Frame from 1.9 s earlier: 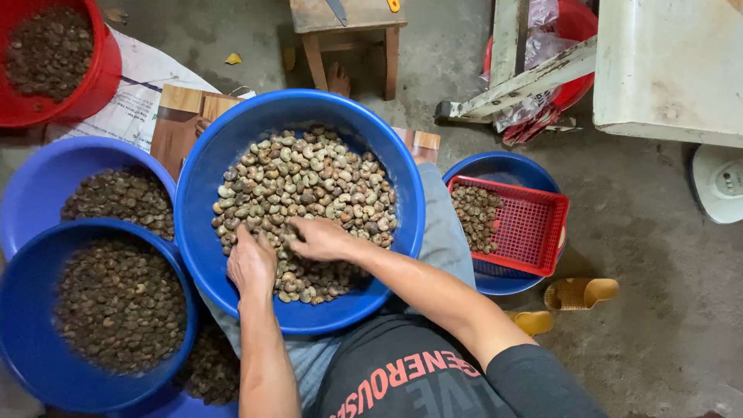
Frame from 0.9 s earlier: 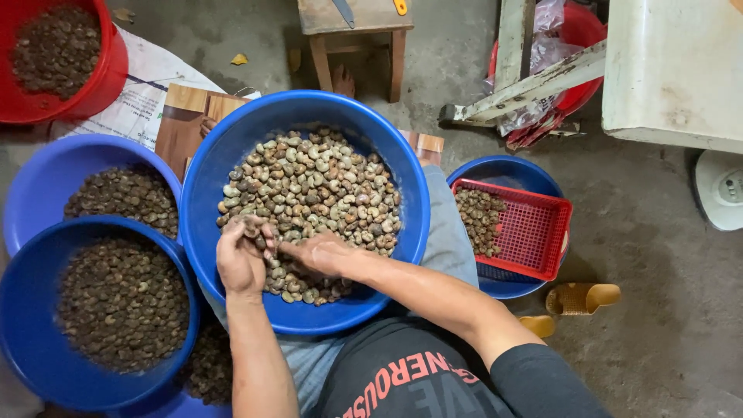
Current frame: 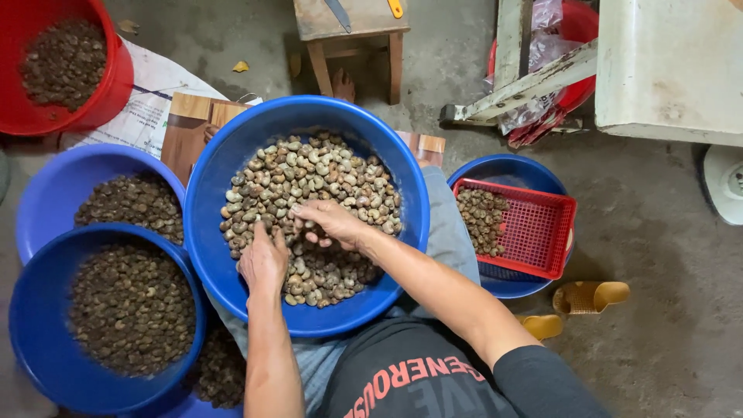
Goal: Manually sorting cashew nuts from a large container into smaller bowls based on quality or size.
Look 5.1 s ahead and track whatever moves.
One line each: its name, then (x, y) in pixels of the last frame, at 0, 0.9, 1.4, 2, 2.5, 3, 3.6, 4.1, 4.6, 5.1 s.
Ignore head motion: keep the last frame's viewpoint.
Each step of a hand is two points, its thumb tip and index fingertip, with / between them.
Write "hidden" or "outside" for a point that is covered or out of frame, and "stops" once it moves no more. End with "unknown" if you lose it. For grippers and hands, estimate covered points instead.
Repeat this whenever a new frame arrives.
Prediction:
handful of cashew nuts: (317, 235) hidden hidden (310, 240) (321, 222) (483, 183) hidden hidden hidden hidden
left hand: (279, 233)/(267, 228) (281, 234)/(278, 240) (245, 224)/(262, 222) (253, 222)/(259, 218) (300, 221)/(298, 208) (308, 213)/(285, 190) (317, 221)/(309, 203) (322, 215)/(312, 216) (293, 203)/(295, 205) (306, 216)/(302, 210)
right hand: (298, 210)/(300, 221) (311, 242)/(302, 235) (313, 241)/(304, 238) (297, 222)/(297, 228) (315, 190)/(311, 203) (498, 153)/(477, 159) (486, 168)/(496, 156) (336, 197)/(326, 187) (332, 193)/(336, 189) (330, 201)/(333, 195)

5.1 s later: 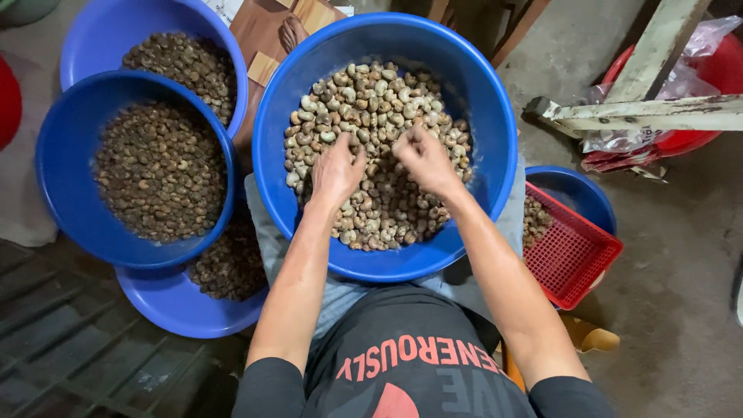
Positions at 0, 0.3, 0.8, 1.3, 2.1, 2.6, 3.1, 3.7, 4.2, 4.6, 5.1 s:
handful of cashew nuts: hidden (417, 154) hidden hidden (396, 162) hidden hidden hidden (392, 163) (383, 168) (401, 157)
left hand: (363, 155)/(359, 148) (365, 157)/(358, 152) (344, 128)/(352, 140) (367, 160)/(361, 150) (367, 168)/(361, 152) (359, 131)/(364, 137) (379, 170)/(371, 160) (374, 174)/(364, 169) (379, 143)/(373, 137) (393, 155)/(387, 142) (347, 159)/(334, 130)
right hand: (397, 148)/(399, 144) (416, 120)/(411, 141) (387, 147)/(391, 146) (391, 151)/(393, 141) (392, 137)/(391, 143) (396, 142)/(400, 141) (389, 148)/(395, 151) (402, 127)/(407, 145) (400, 127)/(384, 145) (392, 130)/(375, 140) (417, 118)/(390, 128)

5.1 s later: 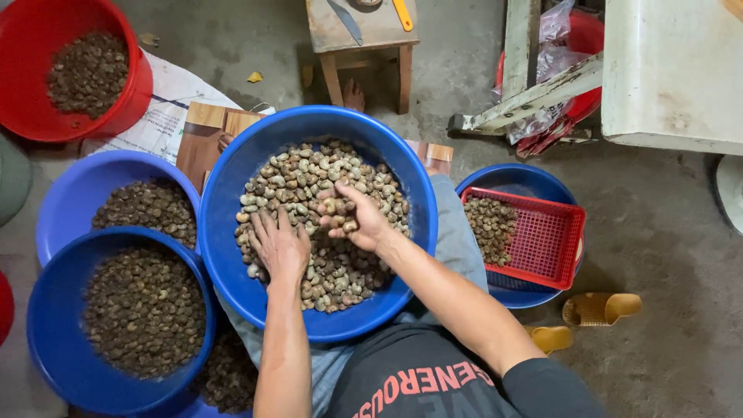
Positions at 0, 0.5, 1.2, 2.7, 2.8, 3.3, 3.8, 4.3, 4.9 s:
handful of cashew nuts: (339, 214) (504, 179) hidden hidden hidden hidden hidden hidden hidden
left hand: (301, 229)/(281, 208) (301, 230)/(296, 226) (300, 229)/(295, 222) (310, 218)/(304, 222) (302, 210)/(303, 217) (308, 211)/(312, 218) (331, 229)/(324, 224) (312, 213)/(319, 218) (324, 213)/(324, 211)
right hand: (338, 178)/(322, 193) (523, 156)/(499, 157) (494, 185)/(509, 171) (350, 197)/(344, 194) (347, 197)/(345, 198) (352, 229)/(352, 220) (348, 186)/(343, 184) (346, 214)/(355, 207) (351, 180)/(353, 187)

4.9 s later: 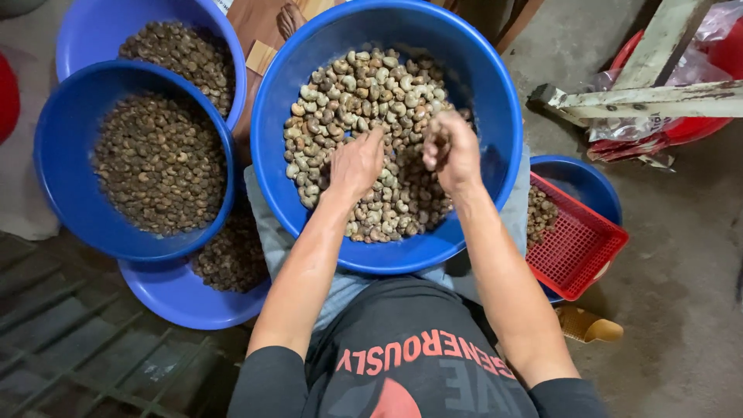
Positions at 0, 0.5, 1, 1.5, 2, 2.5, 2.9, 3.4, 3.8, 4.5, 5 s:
handful of cashew nuts: (440, 149) hidden hidden hidden hidden hidden (415, 165) hidden hidden hidden (393, 191)
left hand: (382, 144)/(380, 142) (386, 152)/(381, 141) (376, 135)/(373, 130) (359, 127)/(366, 137) (370, 149)/(378, 142) (378, 178)/(376, 175) (373, 182)/(367, 182) (368, 186)/(361, 175) (364, 182)/(357, 173) (364, 184)/(356, 174) (359, 149)/(357, 144)
right hand: (437, 118)/(435, 127) (409, 146)/(415, 143) (410, 173)/(405, 158) (402, 180)/(395, 161) (399, 175)/(387, 157) (396, 172)/(390, 157) (412, 134)/(401, 136) (387, 159)/(386, 162) (393, 149)/(394, 162) (386, 187)/(384, 175) (385, 154)/(377, 156)

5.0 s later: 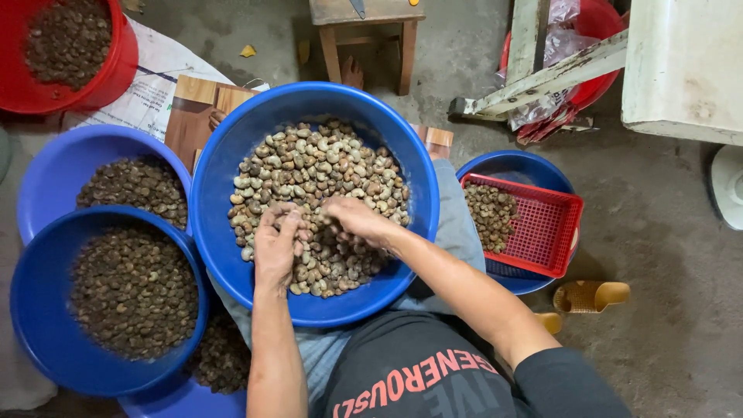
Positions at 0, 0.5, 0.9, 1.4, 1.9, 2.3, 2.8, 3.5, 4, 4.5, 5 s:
handful of cashew nuts: (344, 236) (326, 237) (333, 224) (511, 196) hidden hidden hidden hidden hidden hidden hidden
left hand: (295, 212)/(293, 207) (323, 229)/(324, 224) (275, 240)/(259, 215) (286, 245)/(290, 230) (292, 248)/(292, 236) (294, 245)/(291, 234) (292, 240)/(292, 233) (285, 238)/(283, 237) (309, 251)/(298, 245) (319, 261)/(312, 255) (324, 258)/(315, 254)
right hand: (323, 206)/(320, 209) (318, 201)/(312, 220) (330, 189)/(317, 208) (540, 171)/(511, 173) (531, 207)/(534, 217) (465, 163)/(478, 141) (374, 204)/(371, 183) (373, 207)/(369, 190) (373, 211)/(370, 195) (328, 242)/(324, 233) (331, 245)/(325, 240)

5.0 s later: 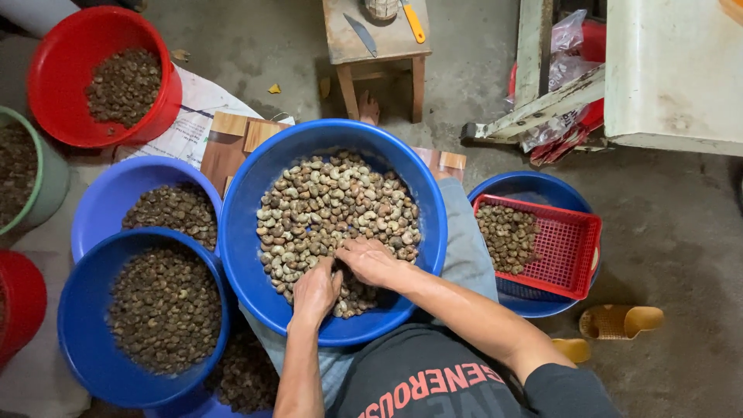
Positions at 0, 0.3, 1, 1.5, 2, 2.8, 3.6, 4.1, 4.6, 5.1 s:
left hand: (340, 274)/(333, 270) (339, 275)/(331, 275) (320, 276)/(324, 276) (334, 294)/(329, 286) (335, 295)/(326, 294) (279, 268)/(287, 264) (312, 271)/(314, 269) (325, 291)/(316, 289) (324, 300)/(317, 292) (309, 274)/(304, 269)
right hand: (347, 262)/(342, 258) (344, 253)/(344, 250) (349, 276)/(340, 267) (348, 270)/(343, 264) (329, 242)/(339, 254) (344, 285)/(342, 271) (340, 262)/(315, 260) (331, 236)/(330, 242) (332, 243)/(339, 254) (336, 278)/(333, 270)

